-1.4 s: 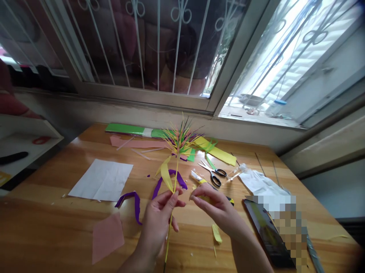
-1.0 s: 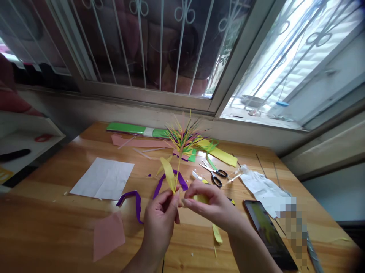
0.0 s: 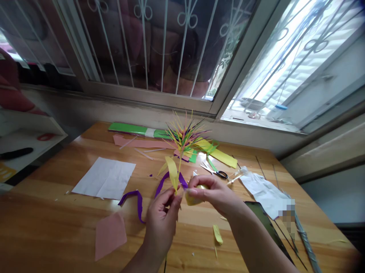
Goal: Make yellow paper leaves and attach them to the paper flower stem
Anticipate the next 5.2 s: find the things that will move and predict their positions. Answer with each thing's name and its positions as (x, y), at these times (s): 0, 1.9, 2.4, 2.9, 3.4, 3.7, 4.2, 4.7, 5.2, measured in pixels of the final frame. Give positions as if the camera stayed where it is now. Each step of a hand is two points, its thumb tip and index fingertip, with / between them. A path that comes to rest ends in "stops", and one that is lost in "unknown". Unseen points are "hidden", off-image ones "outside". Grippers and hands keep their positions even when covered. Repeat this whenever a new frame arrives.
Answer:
multicolored paper flower with yellow stem: (180, 162) (175, 163) (173, 164) (171, 163) (169, 164) (167, 164) (171, 163) stops
roll of yellowish clear tape: (195, 196) (184, 200) (184, 200) (188, 200) (187, 200) (187, 201) (183, 203) (176, 203) (174, 203)
yellow paper leaf: (173, 172) (179, 210) stops
left hand: (183, 193)/(182, 189) (171, 192)/(171, 187) (167, 191)/(170, 183) (167, 191)/(168, 182) (161, 193)/(163, 185) (167, 190)/(161, 198) (167, 189)/(167, 201) (165, 186)/(165, 194) (163, 189)/(159, 190)
right hand: (188, 191)/(191, 194) (174, 193)/(176, 199) (174, 197)/(174, 200) (173, 198)/(172, 201) (171, 199)/(172, 203) (172, 197)/(172, 203) (171, 199)/(171, 204) (168, 201)/(168, 185) (170, 209)/(168, 186)

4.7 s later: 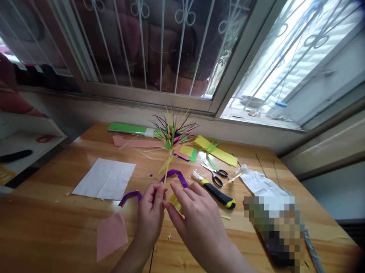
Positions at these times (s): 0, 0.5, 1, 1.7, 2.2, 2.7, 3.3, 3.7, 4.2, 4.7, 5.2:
multicolored paper flower with yellow stem: (169, 161) (169, 161) (165, 157) (162, 164) (162, 165) (166, 164) (169, 164) (170, 164) (165, 162) (163, 162) (173, 161)
roll of yellowish clear tape: (177, 203) (175, 203) (150, 206) (143, 199) (147, 204) (148, 207) (149, 216) (152, 217) (155, 220) (167, 213) (201, 220)
yellow paper leaf: (179, 210) (179, 210) (179, 210) (179, 210) (183, 204) (188, 191) (179, 187) (182, 186) (172, 179) (169, 178) (175, 181)
left hand: (165, 186)/(165, 193) (163, 189)/(159, 190) (154, 189)/(156, 187) (158, 191)/(162, 190) (165, 192)/(163, 189) (169, 194)/(170, 191) (168, 198)/(170, 203) (165, 199)/(167, 200) (155, 204)/(156, 199) (171, 199)/(165, 202) (168, 198)/(167, 208)
right hand: (168, 201)/(168, 185) (171, 209)/(169, 186) (143, 240)/(151, 203) (190, 206)/(178, 199) (190, 197)/(188, 199) (189, 182)/(188, 191) (183, 179)/(179, 186) (183, 179)/(181, 186) (167, 246)/(153, 228) (174, 233)/(168, 216) (215, 219)/(204, 197)

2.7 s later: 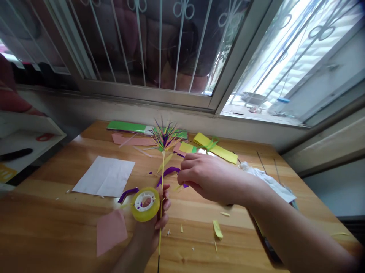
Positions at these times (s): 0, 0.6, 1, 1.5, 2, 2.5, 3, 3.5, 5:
multicolored paper flower with yellow stem: (164, 162) (167, 161) (168, 161) (163, 159) (160, 159) (170, 158) (176, 158) (175, 158) (173, 158)
roll of yellowish clear tape: (146, 204) (146, 212) (149, 214) (150, 217) (163, 210) (197, 217) (195, 216) hidden (189, 207)
yellow paper leaf: hidden hidden hidden (166, 175) (157, 174) (160, 176) hidden hidden hidden
left hand: (166, 191)/(168, 188) (165, 195)/(167, 200) (162, 196)/(164, 197) (152, 201)/(153, 196) (168, 196)/(162, 198) (165, 195)/(164, 205) (172, 200)/(169, 207) (172, 201)/(172, 204) (169, 203)/(174, 210)
right hand: (187, 179)/(185, 188) (180, 176)/(175, 183) (180, 176)/(178, 183) (163, 242)/(149, 224) (169, 229)/(163, 212) (210, 215)/(200, 194) (184, 206)/(172, 199) unknown

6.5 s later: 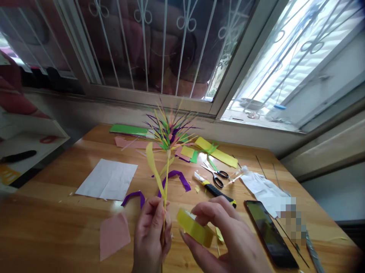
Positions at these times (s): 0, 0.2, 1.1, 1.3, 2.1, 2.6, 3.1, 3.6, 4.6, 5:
multicolored paper flower with yellow stem: (168, 159) (166, 160) (166, 161) (158, 159) (162, 159) (156, 158) (144, 153) (147, 153) (192, 144) (187, 143)
roll of yellowish clear tape: (195, 227) (193, 232) (189, 233) (187, 233) (178, 222) (172, 215) (137, 200) (134, 192) (178, 195) (166, 188)
yellow paper leaf: (152, 164) (151, 166) (173, 183) (158, 181) (157, 178) (150, 175) (136, 161) (145, 163) (185, 155) (182, 155)
yellow paper leaf: (168, 165) (168, 165) (168, 165) (168, 165) (168, 165) (168, 165) (168, 165) (162, 170) (205, 171) (196, 162)
left hand: (165, 203)/(164, 209) (167, 206)/(163, 212) (161, 206)/(164, 206) (163, 203)/(159, 205) (161, 196)/(164, 202) (158, 193)/(155, 196) (148, 181)/(146, 179) (146, 178)/(147, 175) (189, 174)/(191, 173) (183, 179)/(181, 159)
right hand: (190, 231)/(193, 219) (189, 235)/(193, 223) (182, 231)/(183, 212) (180, 232)/(181, 208) (177, 229)/(177, 204) (170, 220)/(170, 201) (174, 185)/(173, 181) (165, 171)/(161, 168) (213, 165)/(207, 170) (222, 157)/(228, 146)

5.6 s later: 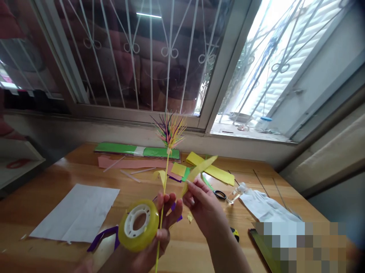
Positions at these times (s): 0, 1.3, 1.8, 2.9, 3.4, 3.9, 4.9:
roll of yellowish clear tape: (139, 224) (136, 234) (135, 234) hidden (134, 245) (183, 257) (199, 232)
yellow paper leaf: (161, 176) (150, 167) (151, 167) hidden hidden hidden (146, 173)
yellow paper leaf: (198, 170) (193, 170) (192, 175) hidden hidden hidden (179, 179)
left hand: (160, 208)/(162, 187) (163, 202)/(163, 210) (157, 198)/(166, 189) unknown
right hand: (190, 181)/(193, 187) (178, 178)/(184, 193) (178, 179)/(181, 192) (150, 245)/(162, 220) (130, 268)/(141, 249) outside (184, 241)/(204, 242)

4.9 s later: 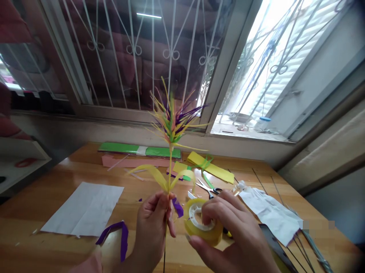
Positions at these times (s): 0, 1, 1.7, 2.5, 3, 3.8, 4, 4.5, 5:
multicolored paper flower with yellow stem: (171, 155) (175, 155) (178, 157) (181, 156) (184, 160) (182, 158) (181, 156) (165, 162) (154, 169)
roll of yellowish clear tape: (202, 221) (199, 219) (196, 218) (193, 221) (196, 217) (186, 222) (184, 218) (166, 226) (140, 214)
yellow paper leaf: (152, 171) (161, 181) (192, 181) (192, 177) (181, 169) (171, 167) (173, 170) (155, 173) (154, 182)
yellow paper leaf: (182, 176) (176, 171) (175, 170) (161, 164) (163, 178) (190, 183) (191, 182) (177, 180) (169, 175)
black and yellow utility knife: (214, 220) (214, 220) (214, 220) (214, 220) (214, 220) (214, 220) (214, 220) (214, 220) (208, 211)
left hand: (170, 192)/(171, 203) (171, 193)/(173, 202) (170, 192)/(167, 198) (172, 193)/(172, 201) (174, 192)/(174, 201) (174, 193)/(173, 199) (175, 192)/(174, 198) (164, 197)/(159, 201) (159, 201)/(155, 199)
right hand: (189, 229)/(207, 229) (190, 230)/(201, 228) (186, 230)/(199, 226) (186, 238)/(198, 231) (199, 226)/(201, 224) (191, 234)/(192, 230) (184, 237)/(187, 229) (175, 253)/(176, 231) (210, 215)/(212, 208)

